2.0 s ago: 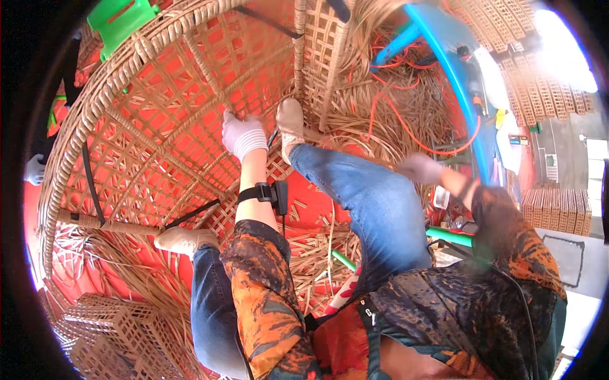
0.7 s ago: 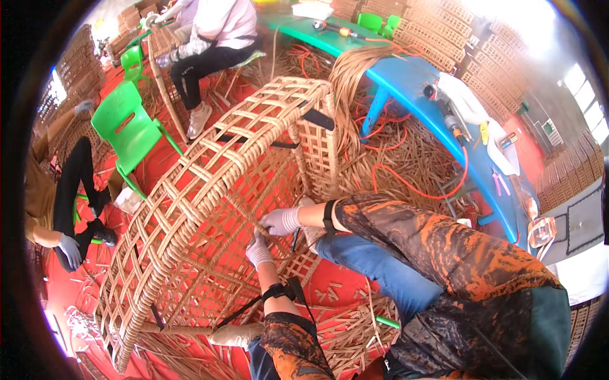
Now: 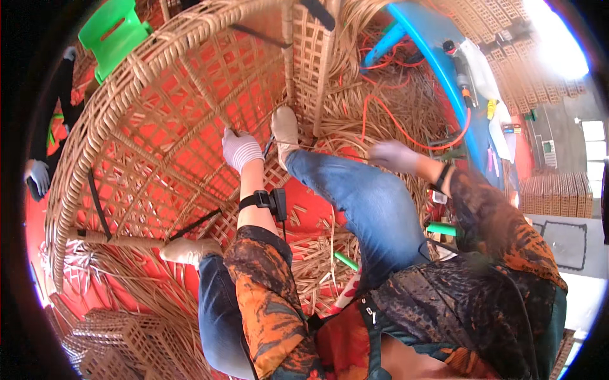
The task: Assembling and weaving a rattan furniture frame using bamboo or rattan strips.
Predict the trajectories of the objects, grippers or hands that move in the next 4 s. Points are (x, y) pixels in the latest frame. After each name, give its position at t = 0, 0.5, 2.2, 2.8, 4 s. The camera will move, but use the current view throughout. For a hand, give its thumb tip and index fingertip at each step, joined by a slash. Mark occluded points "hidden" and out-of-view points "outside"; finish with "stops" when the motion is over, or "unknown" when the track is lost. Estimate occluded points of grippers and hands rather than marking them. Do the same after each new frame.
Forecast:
long thin rattan strip: (319, 149) (327, 158) (323, 128) (310, 144) (277, 177)
left hand: (240, 133)/(228, 133) (243, 134)/(231, 135) (233, 138)/(238, 147) (250, 129)/(235, 137) (248, 141)/(238, 144)
right hand: (373, 167)/(371, 163) (413, 192)/(414, 191) (280, 121)/(268, 116) (333, 157)/(334, 151) (307, 188)/(306, 182)

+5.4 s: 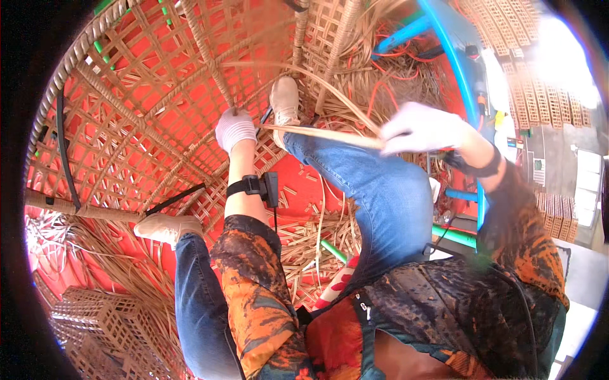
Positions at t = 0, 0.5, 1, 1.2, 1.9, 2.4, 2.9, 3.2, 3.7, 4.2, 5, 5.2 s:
large woven rattan furniture frame: (181, 95) (192, 87) (187, 97) (191, 93) (186, 100) (180, 98) (176, 105) (181, 101) (181, 103) (178, 106) (181, 109) (188, 105)
long thin rattan strip: (352, 140) (319, 134) (265, 163) (273, 158) (266, 109) (355, 112) (341, 128) (306, 131) (240, 114) (236, 116) (243, 119) (249, 117)
left hand: (244, 109)/(238, 110) (231, 116)/(229, 117) (223, 114)/(220, 128) (229, 112)/(227, 127) (229, 115)/(233, 114) (231, 107)/(230, 110) (244, 113)/(239, 116) (239, 111)/(229, 113) (232, 115)/(225, 114) (232, 117)/(228, 117) (241, 120)/(241, 125) (247, 116)/(248, 121)
right hand: (387, 151)/(396, 149) (293, 85)/(286, 80) (243, 113)/(234, 114) (252, 105)/(249, 98) (295, 128)/(296, 125) (397, 127)/(401, 124) (405, 168)/(405, 166) (283, 92)/(281, 90) (244, 115)/(240, 113) (241, 116)/(241, 113) (247, 112)/(245, 113) (252, 110)/(250, 110)

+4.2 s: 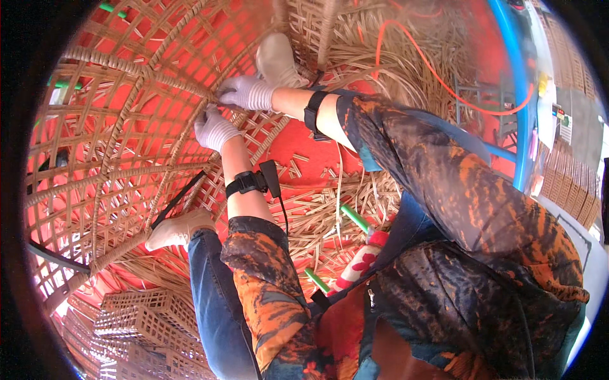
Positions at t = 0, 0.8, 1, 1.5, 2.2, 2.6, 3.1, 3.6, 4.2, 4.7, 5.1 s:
large woven rattan furniture frame: (145, 116) (152, 113) (157, 108) (157, 110) (157, 110) (154, 108) (153, 110) (153, 114) (157, 117) (163, 109) (160, 105)
long thin rattan strip: (215, 101) (226, 99) (232, 96) (231, 97) (218, 111) (216, 114) (214, 111) (215, 114) (223, 102) (235, 97) (244, 105)
left hand: (210, 103)/(208, 103) (226, 97)/(227, 104) (230, 93)/(233, 99) (229, 96)/(234, 101) (218, 119)/(221, 116) (217, 130)/(223, 128) (211, 128)/(215, 124) (216, 131)/(218, 128) (218, 104)/(224, 110) (226, 104)/(225, 112) (227, 104)/(221, 102)
right hand: (219, 102)/(219, 96) (225, 94)/(225, 94) (230, 91)/(230, 90) (227, 90)/(233, 88) (229, 91)/(232, 85) (229, 94)/(229, 92) (221, 100)/(223, 92) (222, 103)/(218, 94) (227, 93)/(225, 94) (234, 97)/(235, 95) (237, 107)/(242, 108)

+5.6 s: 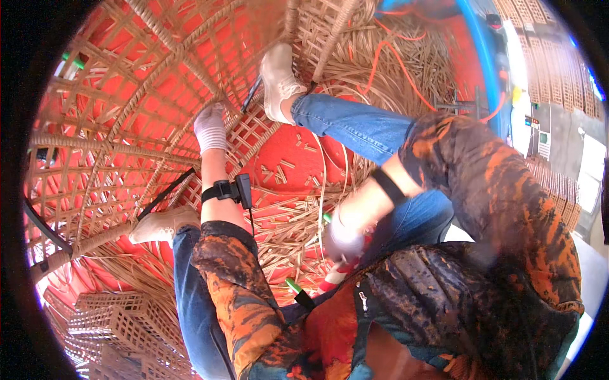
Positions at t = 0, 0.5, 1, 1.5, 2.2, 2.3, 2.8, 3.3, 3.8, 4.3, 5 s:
large woven rattan furniture frame: (162, 98) (151, 110) (160, 97) (162, 98) (164, 99) (159, 102) (169, 99) (163, 104) (167, 103) (169, 99) (174, 106)
long thin rattan strip: (281, 185) (246, 139) (276, 152) (253, 135) (259, 149) (258, 164) (267, 168) (252, 150) (237, 109) (257, 151) (239, 106)
left hand: (220, 104)/(219, 104) (220, 100)/(223, 106) (221, 100)/(227, 101) (219, 109)/(218, 106) (234, 101)/(227, 102) (229, 105)/(224, 104) (225, 101)/(230, 102) (228, 107)/(225, 103) (227, 104)/(231, 103) (235, 106)/(232, 102) (234, 103)/(237, 104)
right hand: (316, 227)/(317, 225) (230, 98)/(233, 101) (246, 113)/(246, 108) (285, 165)/(285, 164) (286, 167)/(289, 162) (290, 191)/(293, 184) (238, 100)/(236, 97) (282, 176)/(282, 169) (235, 105)/(234, 99) (293, 181)/(293, 173) (239, 103)/(233, 100)

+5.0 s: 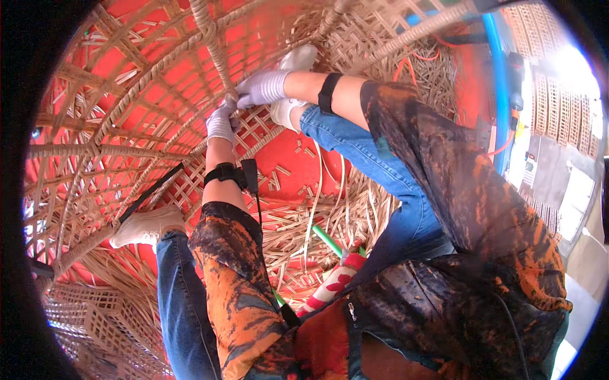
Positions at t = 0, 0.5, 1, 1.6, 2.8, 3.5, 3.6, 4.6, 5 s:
large woven rattan furniture frame: (167, 97) (167, 90) (168, 86) (159, 94) (163, 96) (163, 98) (172, 87) (170, 88) (163, 65)
long thin rattan strip: (238, 106) (250, 142) (243, 113) (232, 112) (244, 149) (236, 115) (249, 109) (256, 156) (241, 130)
left hand: (232, 101)/(235, 103) (238, 107)/(225, 105) (226, 110)/(227, 104) (223, 112)/(220, 116) (232, 107)/(230, 102) (228, 110)/(229, 108) (231, 111)/(226, 108) (236, 110)/(235, 119) (216, 127)/(203, 125)
right hand: (241, 105)/(234, 99) (275, 161)/(274, 158) (256, 112)/(251, 108) (242, 107)/(242, 103) (232, 105)/(234, 97) (253, 114)/(250, 110) (264, 127)/(262, 122) (250, 97)/(248, 93) (267, 155)/(262, 151)

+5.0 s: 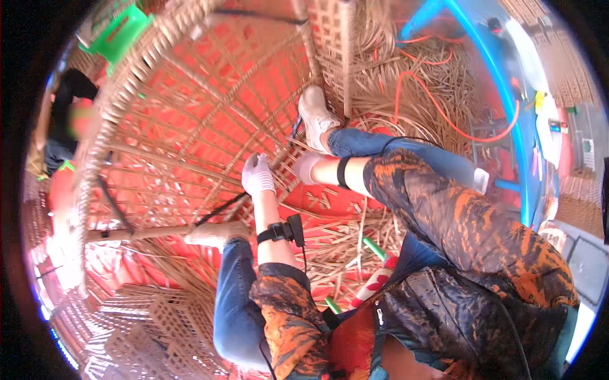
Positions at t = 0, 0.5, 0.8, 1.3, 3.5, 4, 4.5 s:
large woven rattan furniture frame: (209, 128) (213, 115) stops
left hand: (256, 164)/(249, 164) (203, 268)/(191, 250) (213, 349)/(201, 334) (250, 364)/(239, 351) (269, 242)/(268, 226) (255, 314)/(249, 293) (282, 195)/(291, 191)
right hand: (304, 180)/(300, 178) (303, 177)/(296, 170) (301, 157)/(294, 152) (300, 154)/(293, 149) (305, 143)/(296, 143) (329, 165)/(322, 168) (302, 216)/(305, 212)

